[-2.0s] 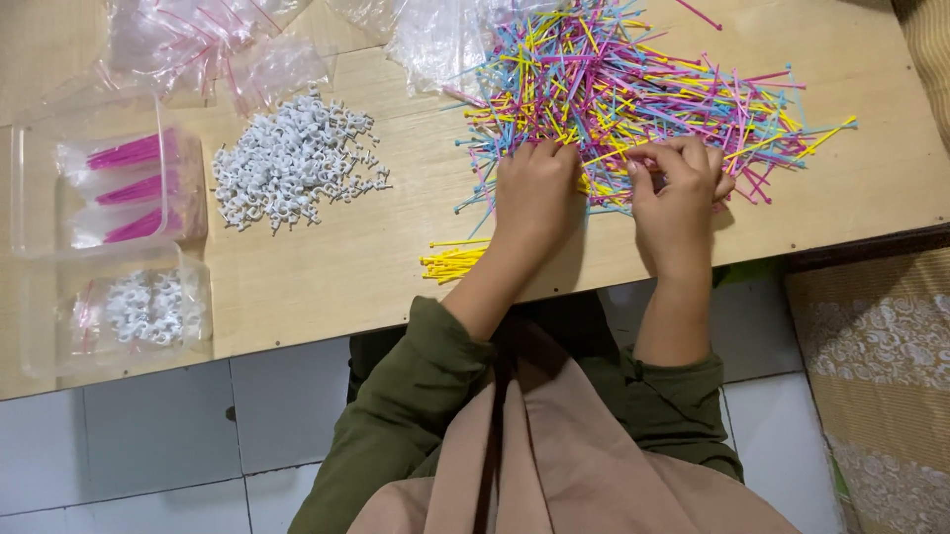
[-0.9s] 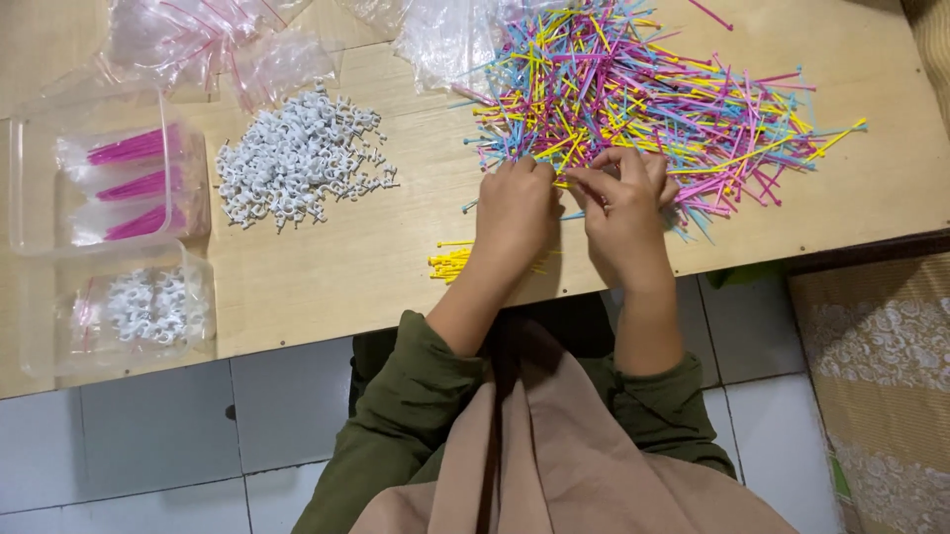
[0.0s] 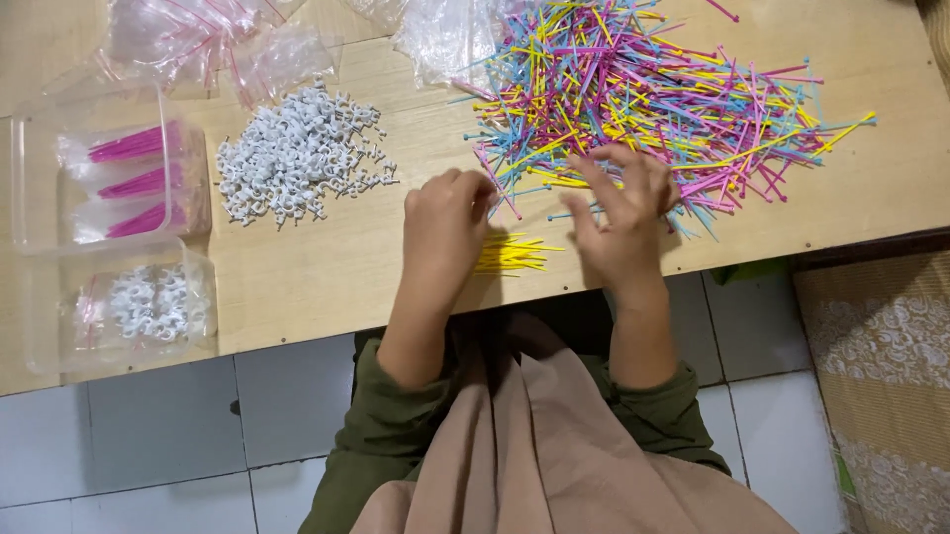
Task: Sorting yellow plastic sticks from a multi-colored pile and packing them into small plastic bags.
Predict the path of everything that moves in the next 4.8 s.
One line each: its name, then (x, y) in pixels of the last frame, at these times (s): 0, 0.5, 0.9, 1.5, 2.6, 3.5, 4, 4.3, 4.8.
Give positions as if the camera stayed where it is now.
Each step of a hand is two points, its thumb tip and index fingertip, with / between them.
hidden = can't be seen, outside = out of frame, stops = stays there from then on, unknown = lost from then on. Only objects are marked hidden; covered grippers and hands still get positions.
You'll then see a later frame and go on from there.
small clear plastic bag: hidden hidden hidden hidden hidden hidden hidden (432, 13) (407, 18)
bundle of yellow plastic sticks: (505, 255) (505, 255) (505, 255) (505, 255) (481, 258) (475, 252) stops
left hand: (490, 203)/(488, 197) (475, 222)/(473, 217) (531, 172)/(530, 166) (531, 192)/(528, 189) (428, 248)/(421, 235) (424, 240)/(430, 218) (421, 114)/(423, 59) (421, 96)/(424, 60) (392, 56)/(347, 21)
right hand: (565, 192)/(569, 163) (537, 223)/(540, 220) (569, 185)/(576, 186) (557, 177)/(562, 177) (524, 257)/(525, 243) (513, 207)/(509, 202) (445, 90)/(432, 71) (444, 85)/(447, 80) (470, 10)/(459, 9)

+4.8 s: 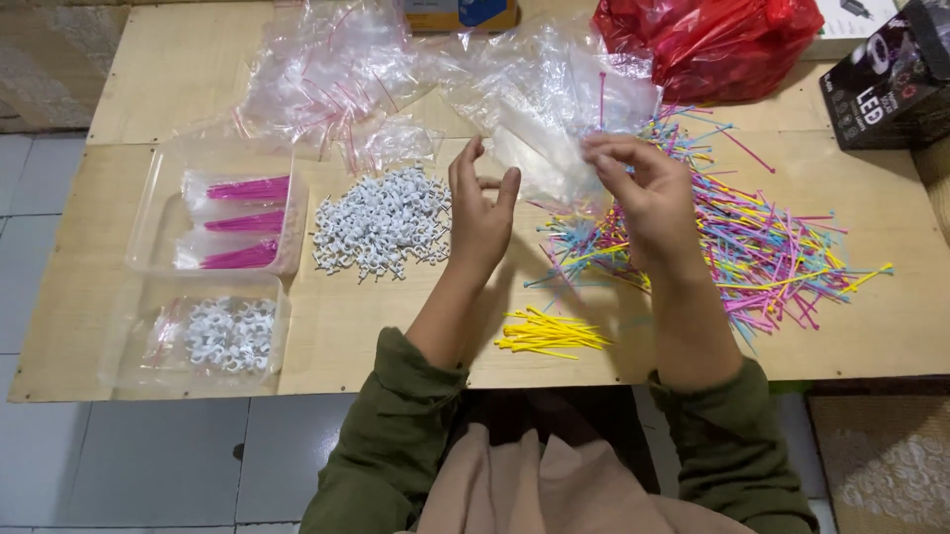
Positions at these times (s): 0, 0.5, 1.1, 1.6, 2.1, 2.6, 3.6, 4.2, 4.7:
small clear plastic bag: (543, 154) (553, 284) (572, 328) (570, 302) (557, 286) (544, 335) (560, 311) (552, 336) (568, 297)
left hand: (514, 173)/(478, 141) (506, 274)/(503, 284) (518, 354)/(541, 364) (519, 360)/(536, 382) (501, 329)/(497, 328) (498, 351)/(503, 353) (522, 333)/(511, 342) (518, 334)/(520, 333) (534, 338)/(531, 337)
right hand: (596, 158)/(587, 155) (576, 312)/(613, 255) (549, 384)/(564, 376) (563, 352)/(562, 362) (575, 327)/(580, 332) (579, 351)/(586, 343) (597, 328)/(597, 331) (600, 351)/(589, 355) (596, 327)/(615, 332)

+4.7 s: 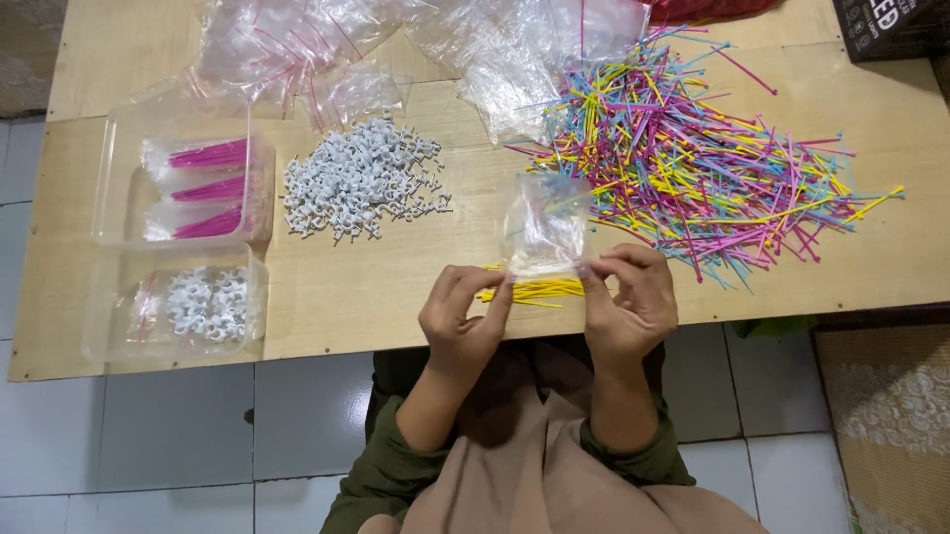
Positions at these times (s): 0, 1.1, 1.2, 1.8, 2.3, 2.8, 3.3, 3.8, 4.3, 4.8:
small clear plastic bag: (543, 230) (532, 269) (528, 278) (553, 281) (552, 287) (536, 288) (536, 290) (526, 297) (512, 291) (510, 288)
left hand: (509, 276)/(503, 275) (481, 273)/(454, 210) (505, 263)/(499, 231) (526, 274)/(533, 267) (520, 278)/(526, 273) (493, 269)/(515, 271) (488, 271)/(514, 272) (477, 283)/(509, 276) (463, 271)/(488, 274) (454, 272)/(482, 274)
right hand: (575, 260)/(595, 265) (573, 300)/(586, 299) (564, 300)/(576, 300) (595, 280)/(597, 279) (601, 284)/(595, 295) (577, 319)/(550, 306) (583, 304)/(537, 288) (636, 354)/(538, 287) (664, 346)/(529, 304) (646, 370)/(546, 288)

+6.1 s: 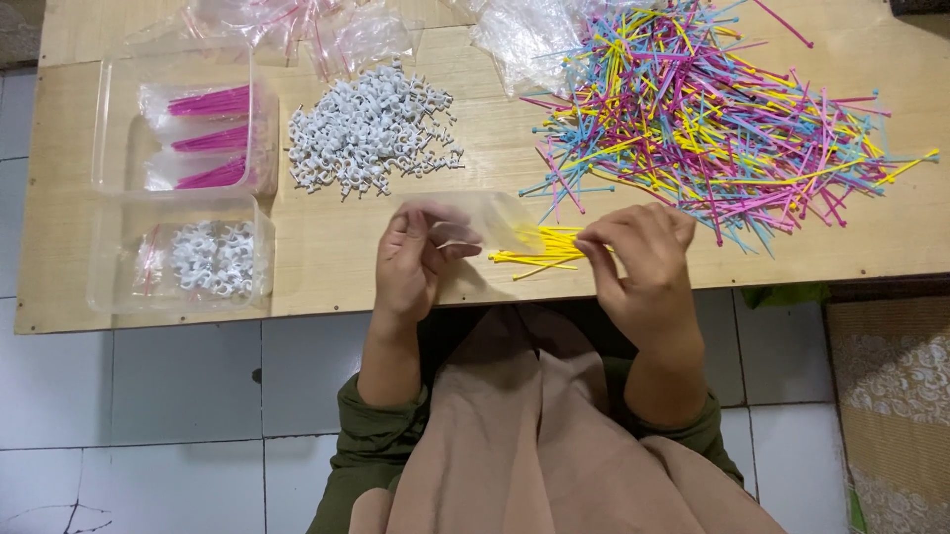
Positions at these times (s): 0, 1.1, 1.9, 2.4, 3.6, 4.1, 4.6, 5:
small clear plastic bag: (469, 221) (432, 231) (440, 224) (458, 223) (432, 225) (497, 242) (426, 224) (428, 224)
few yellow plastic sticks: hidden hidden hidden hidden (453, 239) (505, 250) (447, 237) (448, 238)
left hand: (414, 214)/(437, 214) (375, 223)/(391, 216) (380, 221)/(398, 218) (400, 218)/(419, 219) (374, 232)/(389, 228) (442, 234)/(464, 234) (369, 229)/(387, 227) (371, 230)/(386, 230)
right hand: (576, 237)/(580, 240) (579, 248)/(583, 251) (589, 240)/(592, 239) (592, 233)/(596, 236) (594, 241)/(597, 247) (554, 246)/(556, 257) (546, 270)/(554, 264) (570, 247)/(573, 249)

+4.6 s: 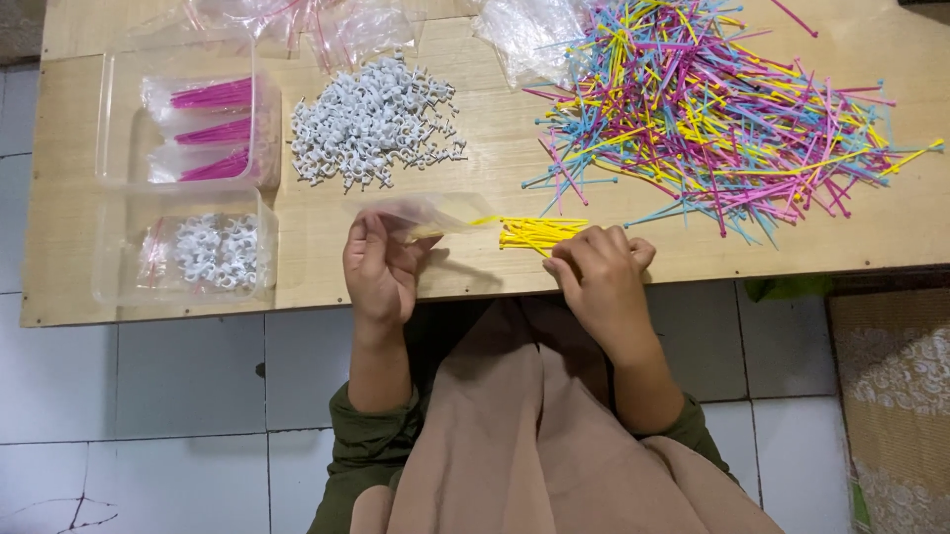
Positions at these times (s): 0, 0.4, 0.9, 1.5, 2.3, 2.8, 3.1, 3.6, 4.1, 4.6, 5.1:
small clear plastic bag: (427, 215) (429, 216) (490, 237) (417, 216) (495, 236) (433, 213) (432, 215) (437, 218) (459, 226) (457, 226) (435, 218)
few yellow plastic sticks: (448, 228) (449, 229) (496, 246) (439, 228) (505, 248) (456, 225) (453, 226) (460, 229) (476, 236) (472, 236) (453, 231)
left hand: (370, 220)/(388, 218) (372, 222)/(387, 222) (439, 227)/(460, 228) (359, 226)/(377, 224) (447, 229)/(467, 228) (372, 219)/(389, 217) (371, 220)/(389, 217) (379, 222)/(396, 220) (406, 226)/(424, 227) (397, 225)/(419, 224) (380, 226)/(396, 224)
right hand: (547, 261)/(556, 255) (571, 238)/(574, 240) (529, 234)/(538, 250) (568, 240)/(575, 238) (543, 240)/(546, 237) (571, 246)/(582, 234) (578, 235)/(585, 237) (584, 222)/(594, 227) (590, 222)/(599, 229) (567, 228)/(567, 220) (571, 236)/(577, 234)

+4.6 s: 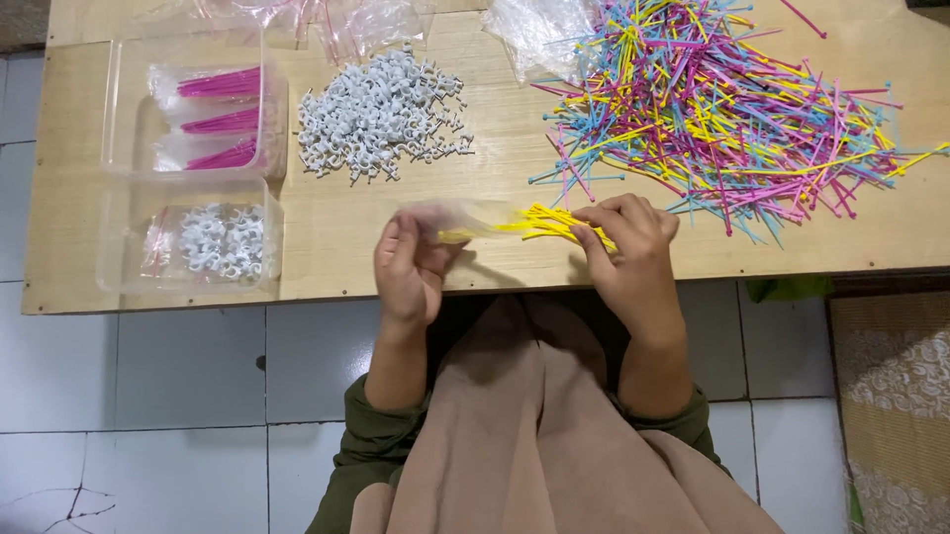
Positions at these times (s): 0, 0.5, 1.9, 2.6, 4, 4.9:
small clear plastic bag: (463, 221) (441, 213) (452, 222) (500, 230) (465, 217) (456, 205)
few yellow plastic sticks: (478, 231) (459, 227) (471, 233) (511, 238) (479, 229) (465, 222)
left hand: (404, 219)/(425, 219) (385, 219)/(402, 218) (396, 227)/(412, 225) (444, 225)/(464, 224) (417, 217)/(435, 214) (406, 212)/(420, 208)
right hand: (574, 225)/(574, 217) (577, 233)/(583, 231) (609, 214)/(614, 218) (556, 227)/(560, 234) (563, 217)/(562, 221) (582, 228)/(588, 229)

